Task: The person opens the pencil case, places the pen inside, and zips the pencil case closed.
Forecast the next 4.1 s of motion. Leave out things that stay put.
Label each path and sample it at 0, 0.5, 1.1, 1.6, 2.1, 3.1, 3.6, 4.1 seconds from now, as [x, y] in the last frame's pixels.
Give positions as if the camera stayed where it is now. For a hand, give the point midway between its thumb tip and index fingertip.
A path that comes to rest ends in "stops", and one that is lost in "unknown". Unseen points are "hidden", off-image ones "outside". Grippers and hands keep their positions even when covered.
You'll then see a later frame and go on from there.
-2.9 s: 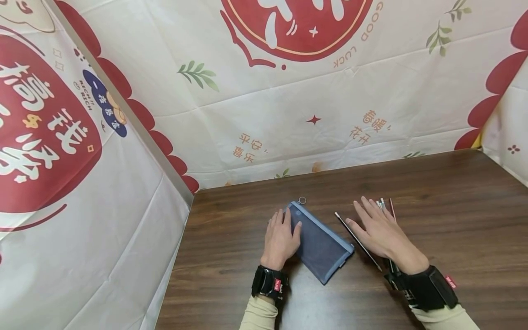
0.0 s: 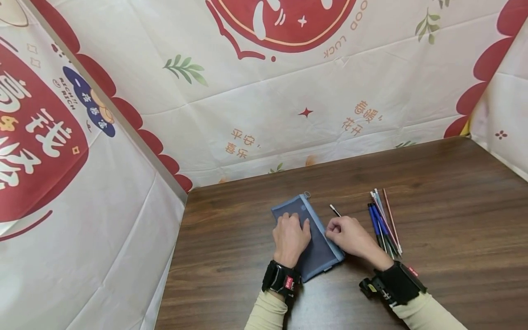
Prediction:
black pencil with white eraser: [337, 212] [337, 212] [337, 212] [337, 212] [337, 212] [337, 212] [337, 212] [353, 223]
left hand: [311, 221] [318, 224] [322, 227] [318, 228] [319, 226] [311, 224] stops
right hand: [336, 234] [330, 237] [328, 241] [325, 243] [324, 244] [328, 242] [331, 241] [349, 226]

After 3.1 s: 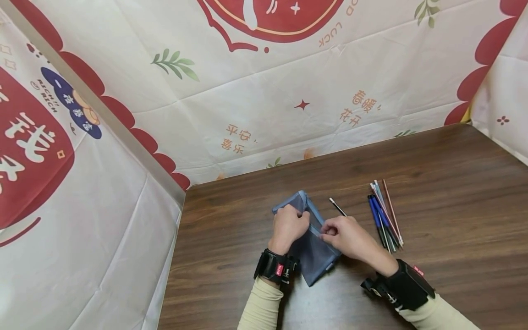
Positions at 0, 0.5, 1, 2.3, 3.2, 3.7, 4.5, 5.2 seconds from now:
black pencil with white eraser: [341, 210] [341, 210] [353, 224] [355, 227] [333, 216] [326, 213] [325, 219] [322, 222]
right hand: [329, 237] [331, 236] [349, 221] [361, 229] [344, 216] [340, 218] [335, 219] [330, 219]

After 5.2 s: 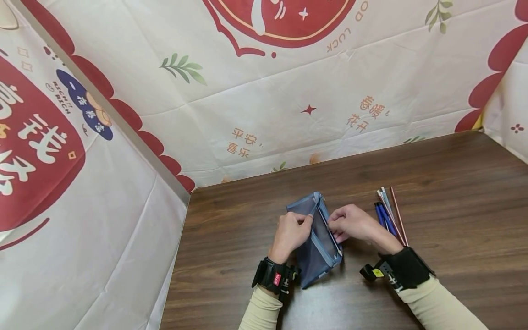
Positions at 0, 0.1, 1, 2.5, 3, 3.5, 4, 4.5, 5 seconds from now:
left hand: [320, 224] [320, 224] [318, 223] [311, 222] [311, 222] [309, 221] stops
right hand: [336, 225] [336, 225] [331, 227] [364, 216] [386, 208] [401, 205] [409, 212] [410, 216] [409, 218]

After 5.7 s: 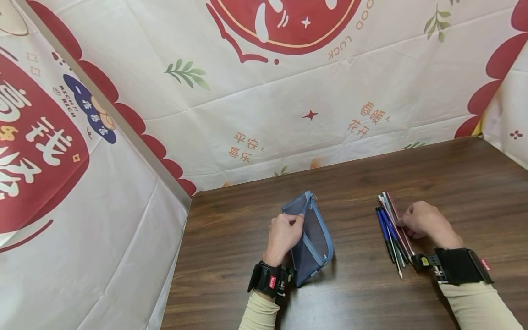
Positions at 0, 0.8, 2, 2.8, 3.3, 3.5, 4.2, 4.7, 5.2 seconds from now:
red pencil: [401, 225] [405, 220] [387, 217] [361, 216] [352, 218] [350, 220] [341, 228] [339, 231] [338, 233]
right hand: [411, 226] [411, 221] [390, 213] [367, 211] [358, 214] [356, 216] [347, 224] [344, 228] [343, 230]

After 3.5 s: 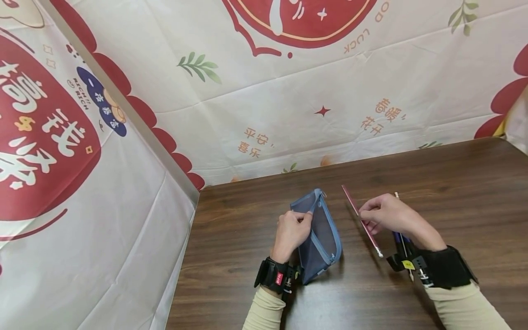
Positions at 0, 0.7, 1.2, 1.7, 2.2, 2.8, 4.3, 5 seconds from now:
blue mesh zip pencil case: [316, 236] [317, 237] [319, 238] [321, 240] [323, 240] [324, 240] [327, 243] [328, 243]
red pencil: [362, 221] [352, 229] [350, 232] [349, 233] [347, 236] [345, 234] [342, 236] [340, 236]
left hand: [317, 222] [321, 222] [322, 223] [324, 224] [326, 226] [328, 226] [332, 227] [334, 228]
right hand: [368, 216] [358, 224] [355, 228] [354, 230] [351, 229] [349, 228] [346, 228] [345, 228]

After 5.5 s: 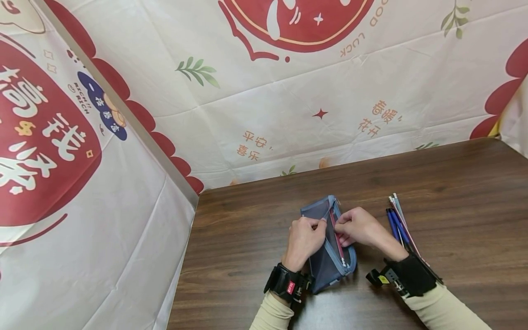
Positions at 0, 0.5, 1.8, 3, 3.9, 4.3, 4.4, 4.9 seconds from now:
left hand: [334, 227] [332, 228] [324, 228] stops
right hand: [342, 229] [342, 229] [366, 220] [409, 212] [413, 224] stops

